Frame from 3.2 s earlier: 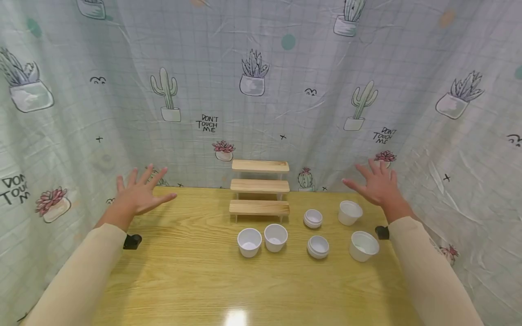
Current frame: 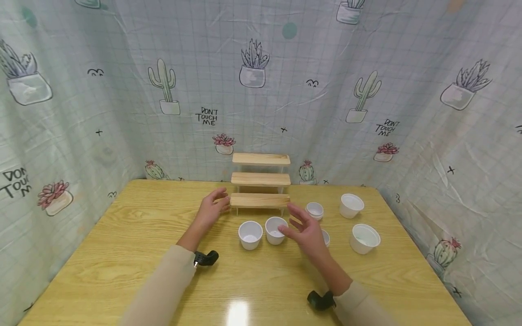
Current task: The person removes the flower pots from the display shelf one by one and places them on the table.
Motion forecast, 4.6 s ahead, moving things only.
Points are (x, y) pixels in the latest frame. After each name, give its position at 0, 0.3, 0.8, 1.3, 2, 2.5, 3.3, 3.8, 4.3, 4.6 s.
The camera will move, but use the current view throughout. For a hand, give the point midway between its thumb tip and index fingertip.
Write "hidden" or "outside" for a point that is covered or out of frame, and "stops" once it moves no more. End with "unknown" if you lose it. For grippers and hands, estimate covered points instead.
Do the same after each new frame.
white tapered flower pot: (277, 231) (277, 231) (277, 230) (277, 230) (276, 230) (277, 230) (276, 225) (275, 221) (273, 215) (272, 211)
right hand: (282, 217) (280, 220) (277, 226) (276, 226) (274, 228) (275, 228) (273, 222) (272, 219) (271, 213) (270, 208)

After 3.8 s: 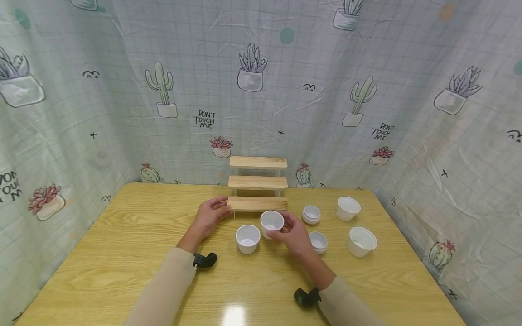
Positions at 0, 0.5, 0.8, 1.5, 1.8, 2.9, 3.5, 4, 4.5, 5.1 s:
white tapered flower pot: (272, 225) (271, 218) (270, 214) (269, 203) (266, 199) (261, 187) (260, 180) (259, 175) (257, 171) (254, 166)
right hand: (270, 222) (269, 216) (268, 211) (267, 201) (265, 197) (260, 186) (258, 178) (257, 173) (255, 169) (252, 163)

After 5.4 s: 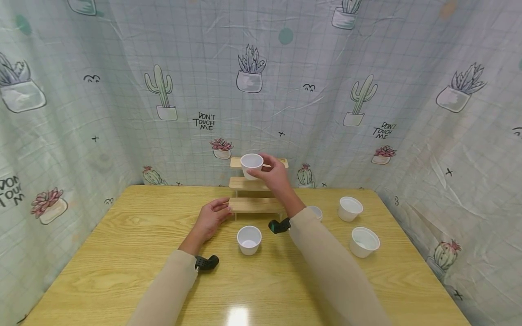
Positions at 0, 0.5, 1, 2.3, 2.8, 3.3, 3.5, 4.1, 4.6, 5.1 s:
white tapered flower pot: (252, 167) (250, 160) (250, 155) (246, 153) stops
right hand: (250, 162) (248, 156) (248, 151) (244, 150) (244, 150) (244, 151) (245, 152) (251, 155) (254, 162) (253, 180)

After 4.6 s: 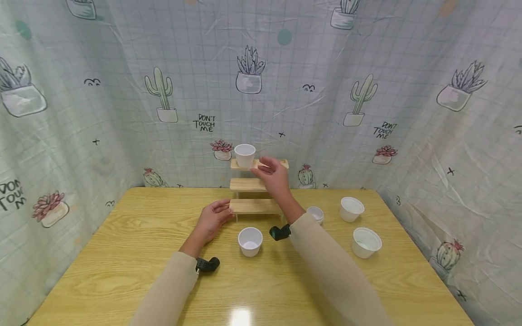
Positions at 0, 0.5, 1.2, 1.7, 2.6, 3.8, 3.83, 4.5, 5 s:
right hand: (254, 163) (253, 181) (255, 210) (254, 225) (250, 238) (248, 241) (248, 241) (250, 240) (253, 240)

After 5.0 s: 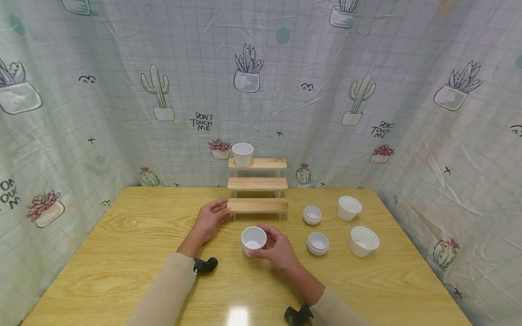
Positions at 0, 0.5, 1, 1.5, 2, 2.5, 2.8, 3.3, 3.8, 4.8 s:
white tapered flower pot: (254, 241) (256, 239) (259, 237) (263, 233) (266, 229) (267, 225) (268, 222) (268, 217) (268, 211) (269, 199)
right hand: (251, 239) (253, 239) (257, 236) (261, 232) (264, 228) (265, 222) (266, 220) (266, 214) (266, 209) (269, 197)

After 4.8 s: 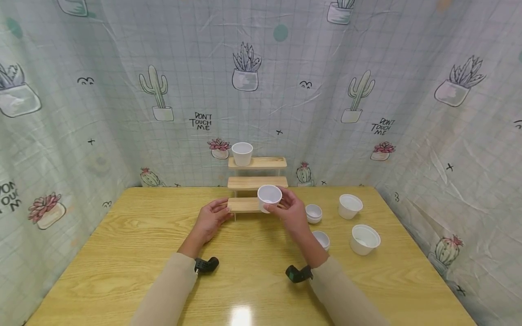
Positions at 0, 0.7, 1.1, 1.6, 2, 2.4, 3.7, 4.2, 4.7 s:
white tapered flower pot: (269, 198) (270, 191) (272, 186) (273, 180) (275, 174) (274, 168) (274, 155) stops
right hand: (268, 196) (269, 189) (270, 184) (272, 178) (273, 172) (274, 166) (273, 153) stops

